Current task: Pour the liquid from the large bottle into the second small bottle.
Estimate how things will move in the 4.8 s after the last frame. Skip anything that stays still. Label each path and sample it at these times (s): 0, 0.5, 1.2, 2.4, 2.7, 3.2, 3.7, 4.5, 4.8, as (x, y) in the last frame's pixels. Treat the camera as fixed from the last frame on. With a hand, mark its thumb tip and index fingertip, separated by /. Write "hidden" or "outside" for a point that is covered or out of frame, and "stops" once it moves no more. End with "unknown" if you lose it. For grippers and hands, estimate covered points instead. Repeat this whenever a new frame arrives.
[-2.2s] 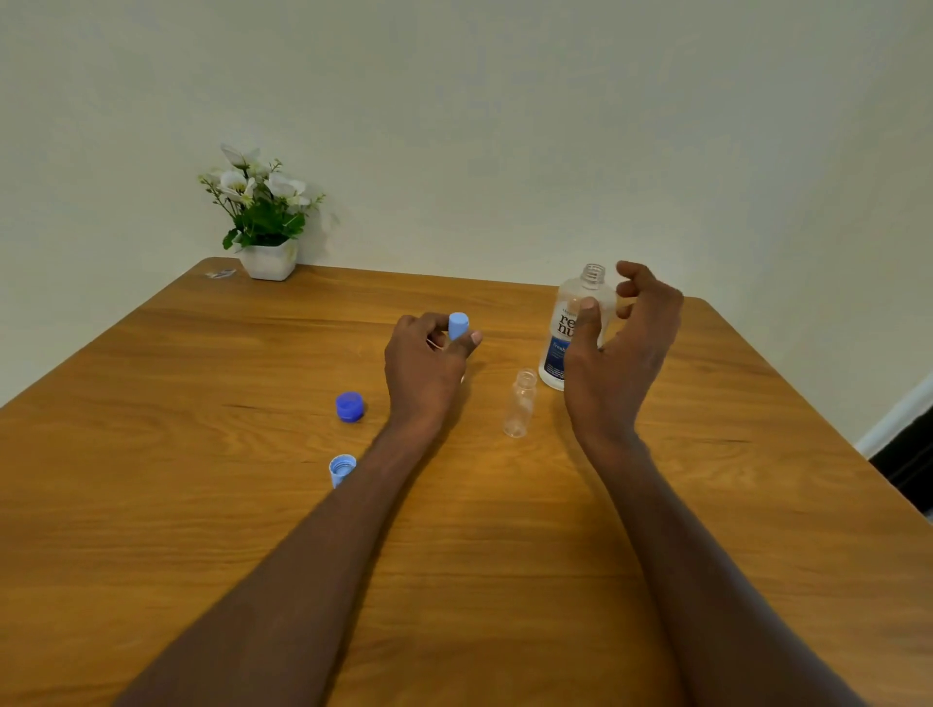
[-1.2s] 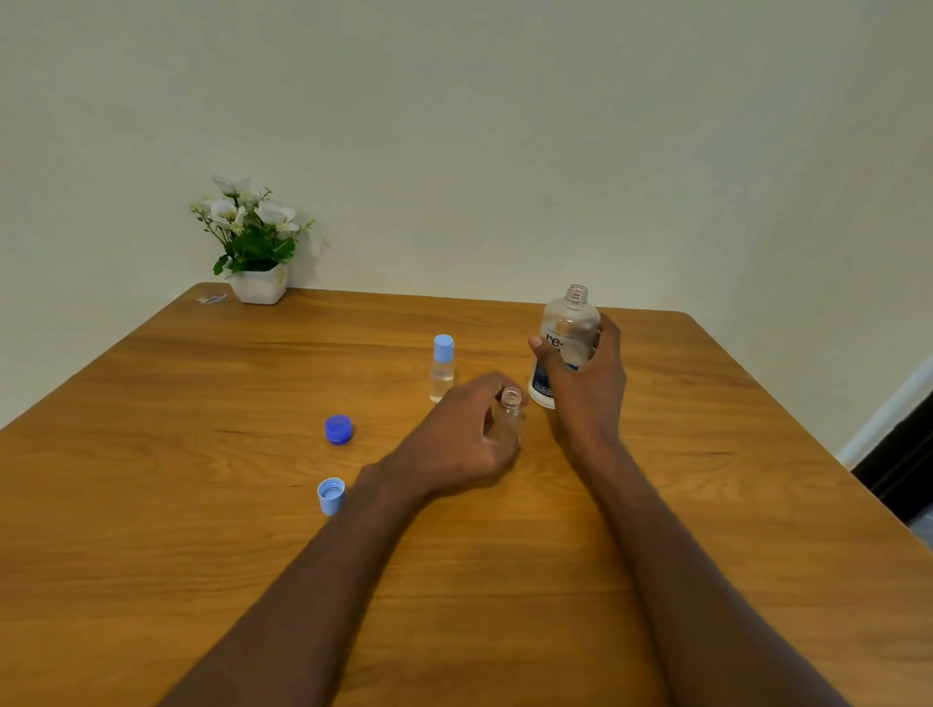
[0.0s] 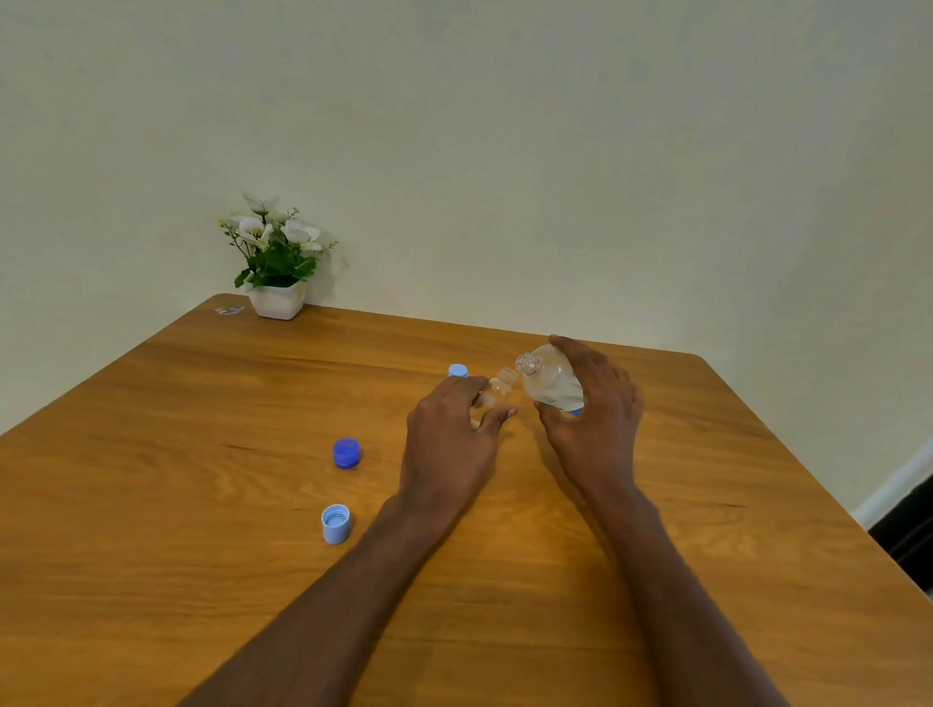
right hand: (537, 403)/(559, 341) (546, 410)/(553, 343) (556, 413)/(553, 344) (564, 414)/(551, 344) stops

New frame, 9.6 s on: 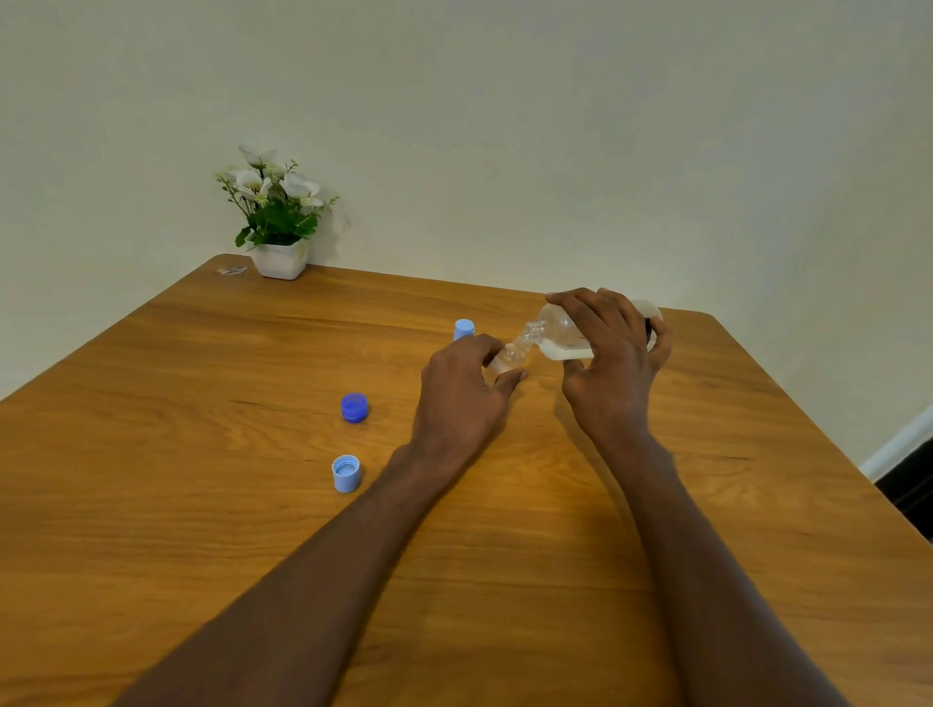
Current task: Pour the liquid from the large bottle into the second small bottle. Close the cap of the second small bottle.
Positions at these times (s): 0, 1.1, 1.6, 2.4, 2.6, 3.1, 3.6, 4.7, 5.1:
large clear Renu bottle: (585, 331) (585, 330) (586, 322) (587, 350) stops
small clear bottle: (507, 357) (510, 358) (508, 360) (503, 360) (508, 364) (348, 395) (288, 429) (439, 443) (441, 449)
light blue small cap: (347, 472) (347, 472) (347, 472) (347, 472) (347, 472) (347, 472) (365, 460) (457, 413) (461, 417)
left hand: (525, 368)/(507, 345) (526, 366)/(507, 343) (526, 367)/(508, 342) (523, 365)/(505, 346) (528, 373)/(509, 349) (374, 403)/(359, 382) (312, 437)/(296, 422) (453, 463)/(446, 435) (455, 463)/(456, 433)
right hand: (575, 372)/(556, 299) (571, 372)/(559, 298) (548, 343)/(598, 282) (564, 325)/(640, 306) (630, 342)/(656, 332) (409, 423)/(411, 407) (339, 474)/(347, 453) (458, 436)/(468, 394) (458, 437)/(471, 391)

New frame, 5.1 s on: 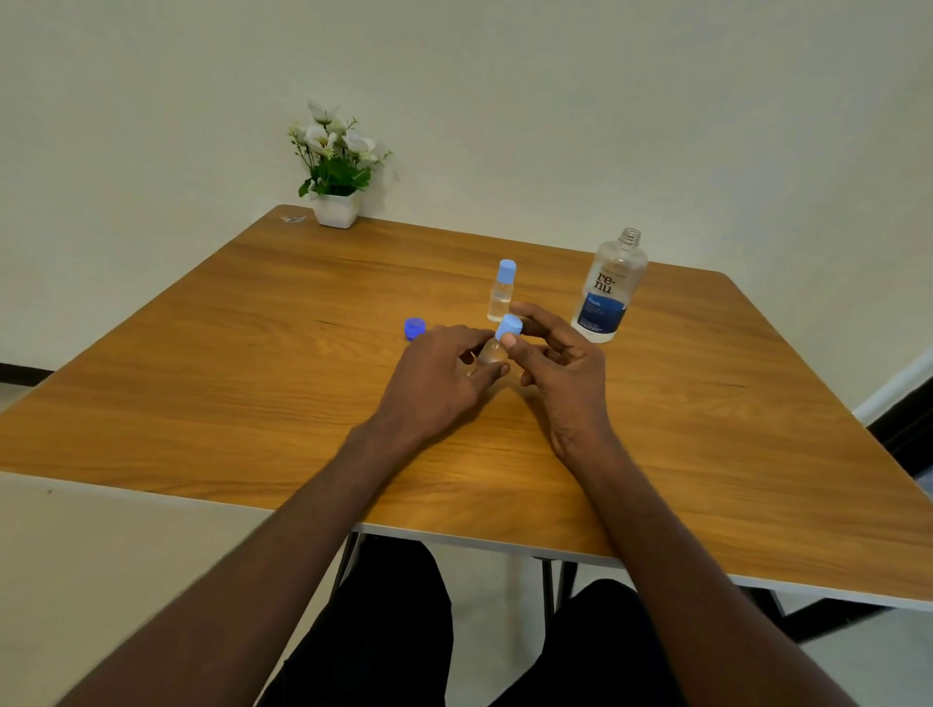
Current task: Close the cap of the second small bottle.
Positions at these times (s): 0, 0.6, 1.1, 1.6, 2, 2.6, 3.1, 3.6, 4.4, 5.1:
small clear bottle: (493, 351) (492, 353) (492, 354) (493, 355) (493, 355) (492, 354) (496, 360) (492, 357) (518, 341) (529, 330)
light blue small cap: (509, 328) (509, 331) (508, 332) (510, 333) (509, 333) (508, 333) (513, 339) (512, 337) (531, 308) (539, 304)
left hand: (505, 360)/(504, 341) (503, 362)/(499, 333) (503, 363)/(500, 336) (504, 365)/(503, 338) (504, 366)/(502, 336) (504, 364)/(501, 335) (501, 372)/(505, 351) (485, 362)/(499, 354) (479, 355)/(475, 322) (420, 345)/(425, 309)
right hand: (509, 338)/(519, 305) (507, 340)/(519, 304) (507, 339)/(535, 286) (504, 340)/(532, 293) (508, 337)/(534, 293) (506, 340)/(526, 292) (505, 341)/(501, 324) (498, 340)/(503, 324) (511, 300)/(527, 296) (500, 352)/(565, 312)

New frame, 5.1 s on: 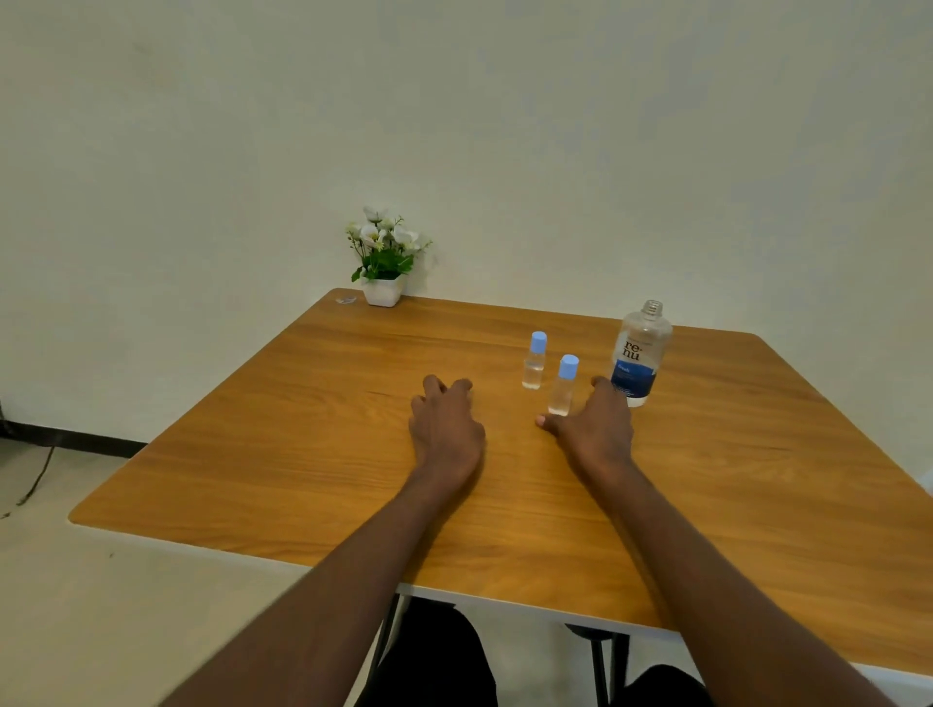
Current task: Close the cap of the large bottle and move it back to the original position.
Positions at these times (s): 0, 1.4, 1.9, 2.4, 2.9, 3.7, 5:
large clear Renu bottle: (639, 354) (646, 355) (646, 354) (642, 353) (641, 354) (643, 353) (651, 305)
dark blue bottle cap: hidden (657, 301) (658, 301) (655, 299) (654, 298) (656, 297) (670, 244)
left hand: (460, 411)/(464, 378) (657, 310)/(658, 294) (646, 311)/(657, 299) (651, 311)/(656, 294) (655, 316)/(656, 275) (652, 302)/(652, 286) (450, 353)/(440, 336)
right hand: (536, 416)/(595, 377) (622, 370)/(656, 349) (623, 368)/(658, 347) (617, 369)/(653, 347) (619, 366)/(654, 349) (621, 365)/(655, 348) (626, 319)/(661, 304)

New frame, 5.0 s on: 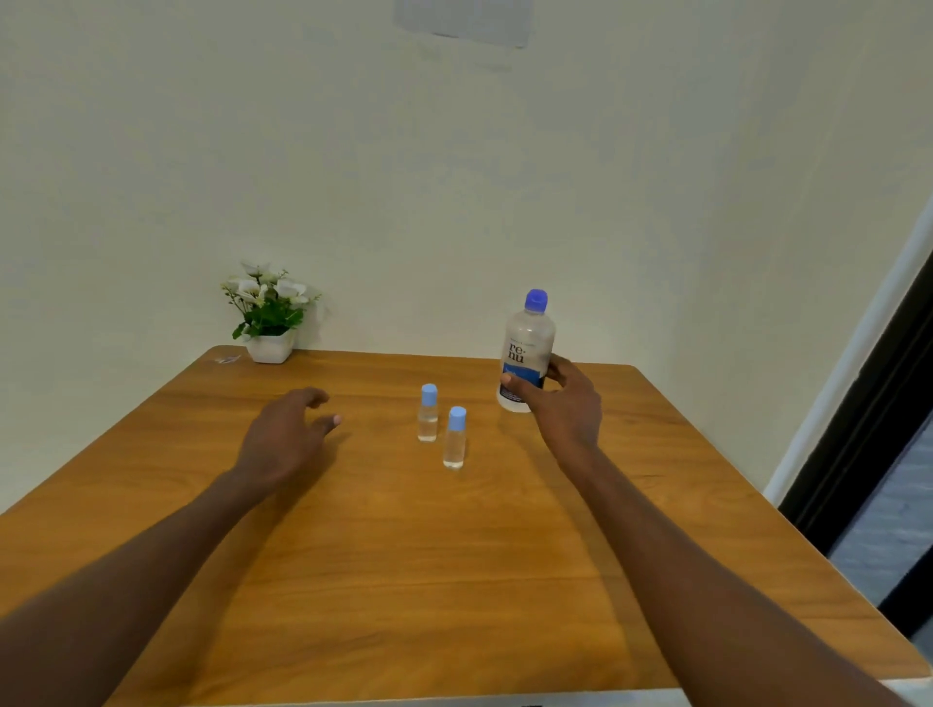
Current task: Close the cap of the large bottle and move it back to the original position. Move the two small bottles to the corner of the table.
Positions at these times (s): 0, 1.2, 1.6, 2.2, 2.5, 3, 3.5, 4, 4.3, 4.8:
large clear Renu bottle: (526, 357) (328, 346) (336, 328) (341, 324) stops
small clear bottle: (455, 446) (455, 446) (455, 446) (455, 446) (455, 446) (455, 446) (454, 445) (498, 430) (576, 416) (595, 377)
light blue small cap: (458, 418) (458, 418) (458, 418) (458, 418) (458, 418) (458, 418) (460, 417) (503, 403) (578, 391) (600, 357)
dark blue bottle cap: (536, 300) (326, 301) (334, 289) stops
left hand: (338, 416)/(328, 398) (288, 399)/(285, 384) (292, 399)/(289, 382) (291, 398)/(288, 380) (290, 398)/(282, 385) (287, 407)/(276, 417) (388, 471)/(385, 462) (418, 466)/(420, 459) (518, 445)/(518, 430) (535, 398)/(524, 391)
right hand: (507, 371)/(540, 352) (317, 358)/(345, 346) (325, 343)/(355, 337) (329, 354)/(357, 352) (317, 376)/(352, 358) (325, 360)/(324, 347) (448, 445)/(485, 429) (490, 431)/(506, 425) (572, 419)/(589, 408) (589, 381)/(596, 375)

